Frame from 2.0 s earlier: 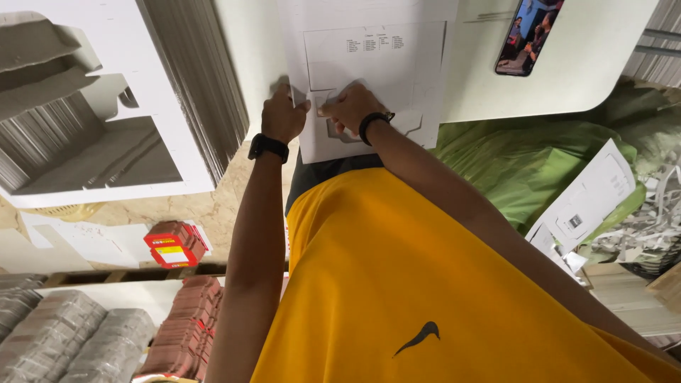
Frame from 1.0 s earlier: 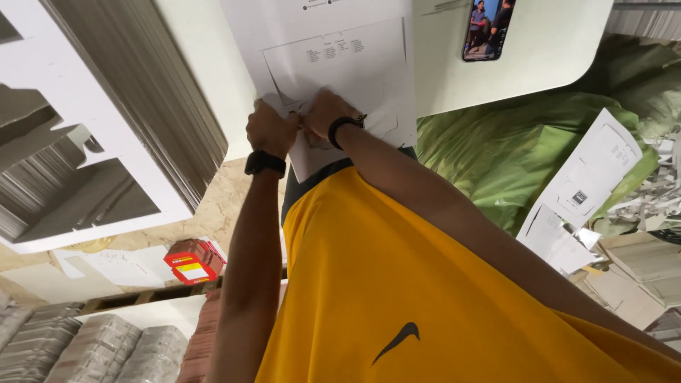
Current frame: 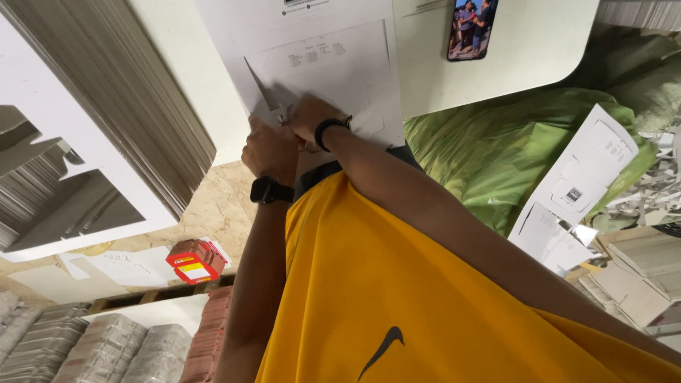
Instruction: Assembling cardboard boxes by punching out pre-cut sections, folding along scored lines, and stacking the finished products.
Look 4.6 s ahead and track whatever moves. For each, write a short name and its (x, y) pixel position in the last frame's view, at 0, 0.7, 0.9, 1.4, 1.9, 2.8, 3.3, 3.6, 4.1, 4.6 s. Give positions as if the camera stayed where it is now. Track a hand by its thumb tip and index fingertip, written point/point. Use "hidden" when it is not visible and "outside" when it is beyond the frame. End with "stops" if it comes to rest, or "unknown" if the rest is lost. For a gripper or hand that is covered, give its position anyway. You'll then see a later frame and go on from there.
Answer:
white die-cut cardboard sheets: (318, 71) (318, 74) (319, 72) (313, 66) (314, 69) (309, 71) stops
left hand: (281, 131)/(258, 125) (279, 123)/(259, 119) (282, 124)/(258, 121) (281, 128)/(256, 129) (280, 125)/(257, 122) (278, 122)/(253, 117) (278, 126)/(256, 122) (280, 127)/(252, 120) (271, 129)/(240, 126) (272, 127)/(247, 123)
right hand: (288, 125)/(292, 138) (292, 131)/(303, 140) (296, 131)/(307, 139) (286, 124)/(293, 139) (276, 106)/(296, 133) (265, 94)/(283, 130) (278, 129)/(295, 139) (286, 127)/(295, 139) (270, 133)/(290, 142) (272, 135)/(290, 144)

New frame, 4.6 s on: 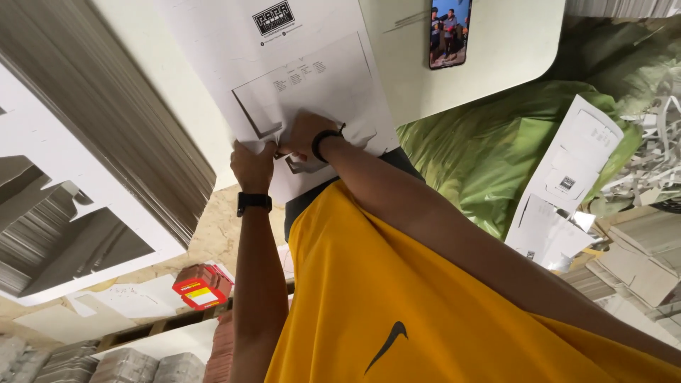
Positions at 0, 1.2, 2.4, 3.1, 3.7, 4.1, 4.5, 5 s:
left hand: (274, 147)/(250, 145) (279, 151)/(250, 145) (359, 87)/(283, 58) (361, 89)/(277, 65) (372, 117)/(307, 74) (369, 122)/(307, 75) (372, 124)/(308, 76) (361, 150)/(332, 88)
right hand: (275, 155)/(294, 162) (300, 132)/(304, 132) (364, 114)/(375, 125) (358, 116)/(364, 116) (377, 118)/(382, 108) (383, 116)/(384, 111) (373, 120)/(379, 115) (362, 138)/(366, 144)

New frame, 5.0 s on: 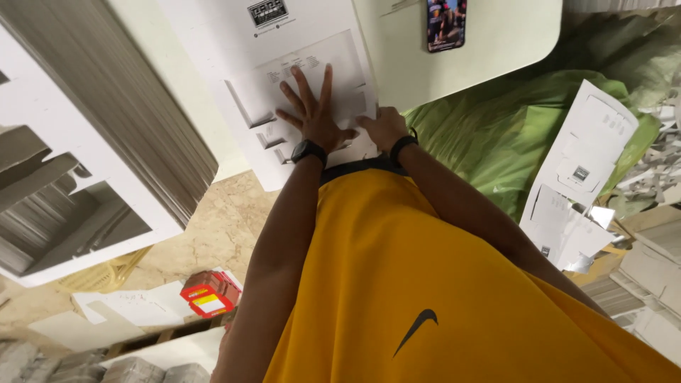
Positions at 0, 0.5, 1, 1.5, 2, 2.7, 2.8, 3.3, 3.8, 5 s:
left hand: (359, 134)/(326, 67) (359, 124)/(327, 64) (365, 133)/(329, 65) (371, 107)/(312, 55) (365, 108)/(304, 52) (357, 103)/(310, 50) (358, 105)/(309, 51) (349, 108)/(311, 49) (358, 104)/(309, 53) (332, 98)/(307, 54)
right hand: (357, 116)/(362, 124) (360, 122)/(366, 123) (362, 115)/(370, 123) (355, 85)/(372, 105) (350, 86)/(374, 102) (358, 93)/(382, 104) (359, 94)/(382, 102) (357, 97)/(381, 100) (353, 76)/(357, 97) (366, 117)/(370, 128)

